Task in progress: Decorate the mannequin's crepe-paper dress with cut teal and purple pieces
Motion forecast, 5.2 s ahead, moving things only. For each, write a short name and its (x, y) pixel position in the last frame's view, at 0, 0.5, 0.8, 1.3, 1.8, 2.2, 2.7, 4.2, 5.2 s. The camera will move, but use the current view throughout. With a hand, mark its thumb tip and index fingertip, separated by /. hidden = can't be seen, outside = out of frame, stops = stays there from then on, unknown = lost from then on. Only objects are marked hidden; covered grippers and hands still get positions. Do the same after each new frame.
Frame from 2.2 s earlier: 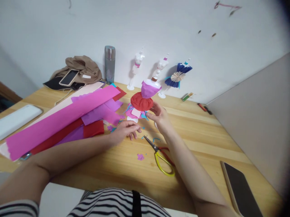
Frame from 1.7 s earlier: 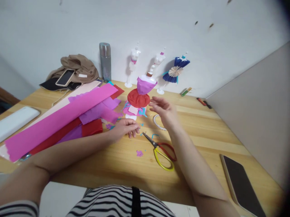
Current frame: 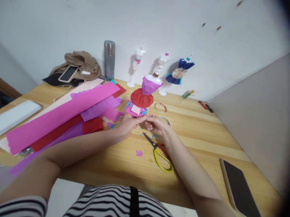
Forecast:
left hand: (147, 116)/(143, 117) (140, 109)/(132, 117) (140, 113)/(135, 115) (138, 108)/(134, 114) (138, 110)/(136, 114) (136, 113)/(136, 113) (135, 113)/(134, 114) (135, 114)/(132, 115) (135, 110)/(134, 115)
right hand: (142, 118)/(146, 121) (149, 118)/(155, 123) (149, 115)/(155, 119) (141, 123)/(137, 117) (139, 126)/(133, 117) (138, 124)/(133, 108) (134, 123)/(130, 110) (141, 125)/(137, 124) (138, 125)/(132, 116)

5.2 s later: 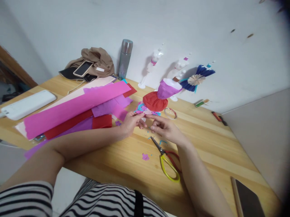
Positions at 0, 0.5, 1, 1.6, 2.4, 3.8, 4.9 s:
left hand: (147, 112)/(145, 116) (146, 115)/(145, 117) (147, 115)/(145, 116) (148, 114)/(145, 115) (147, 116)/(146, 121) (151, 128)/(145, 133) (153, 129)/(145, 134)
right hand: (148, 127)/(142, 117) (148, 128)/(142, 115) (145, 128)/(141, 115) (147, 137)/(142, 133) (147, 135)/(151, 140) (143, 147)/(149, 148) (143, 147)/(149, 148)

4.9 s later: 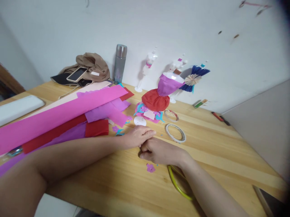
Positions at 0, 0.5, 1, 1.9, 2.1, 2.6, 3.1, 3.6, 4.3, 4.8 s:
left hand: (155, 133)/(146, 139) (143, 110)/(140, 127) (141, 119)/(141, 120) (145, 109)/(143, 113) (143, 107)/(141, 112) (139, 103)/(139, 109) (136, 104)/(138, 108) (142, 107)/(142, 113) (149, 113)/(147, 116) (150, 118)/(147, 119)
right hand: (145, 156)/(152, 157) (144, 157)/(152, 158) (145, 149)/(148, 157) (147, 126)/(139, 122) (146, 126)/(139, 115) (168, 110)/(168, 115) (156, 90)/(163, 73) (165, 91)/(166, 72) (157, 99)/(162, 80) (162, 98)/(168, 79)

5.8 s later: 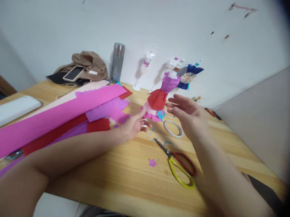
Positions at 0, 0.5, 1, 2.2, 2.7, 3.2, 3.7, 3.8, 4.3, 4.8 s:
small mannequin in purple, red and pink crepe-paper dress: (157, 99) (158, 100) (159, 101) (163, 102) (161, 101) (160, 89) (158, 83) (158, 81) (155, 82) (156, 82)
left hand: (149, 109)/(148, 115) (145, 108)/(143, 114) (147, 113)/(145, 117) (156, 120)/(150, 122) (155, 121)/(152, 124) (152, 122)/(152, 125) (154, 124)/(152, 126) stops
right hand: (170, 107)/(173, 97) (177, 135)/(175, 127) unknown

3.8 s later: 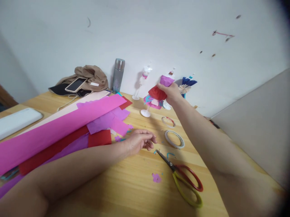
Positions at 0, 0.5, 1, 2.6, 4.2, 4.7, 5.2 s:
small mannequin in purple, red and pink crepe-paper dress: (157, 93) (155, 93) (155, 93) (154, 94) (136, 103) (134, 103) (138, 105)
scissors with yellow and red handles: (179, 174) (179, 174) (179, 174) (179, 174) (179, 174) (179, 176) (185, 156)
left hand: (156, 136)/(154, 138) (156, 136)/(153, 138) (156, 137)/(153, 138) (147, 117)/(145, 122) (150, 125)/(147, 129) (150, 125)/(149, 127) (149, 128)/(149, 129)
right hand: (154, 84)/(160, 85) (158, 88)/(158, 87) (159, 104)/(164, 106) (158, 93)/(159, 86) (174, 160)/(173, 160) (180, 181)/(171, 170) (191, 151)/(166, 160)

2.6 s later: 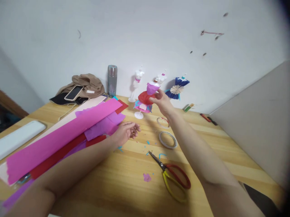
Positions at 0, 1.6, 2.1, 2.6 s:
small mannequin in purple, red and pink crepe-paper dress: (146, 98) (129, 109) (127, 109) (131, 110)
scissors with yellow and red handles: (168, 173) (168, 173) (168, 175) (166, 161)
left hand: (138, 123)/(137, 127) (140, 130)/(139, 134) (140, 130)/(141, 132) (140, 132)/(141, 133)
right hand: (148, 99)/(151, 91) (163, 161)/(162, 161) (169, 180)/(162, 170) (169, 157)/(151, 163)

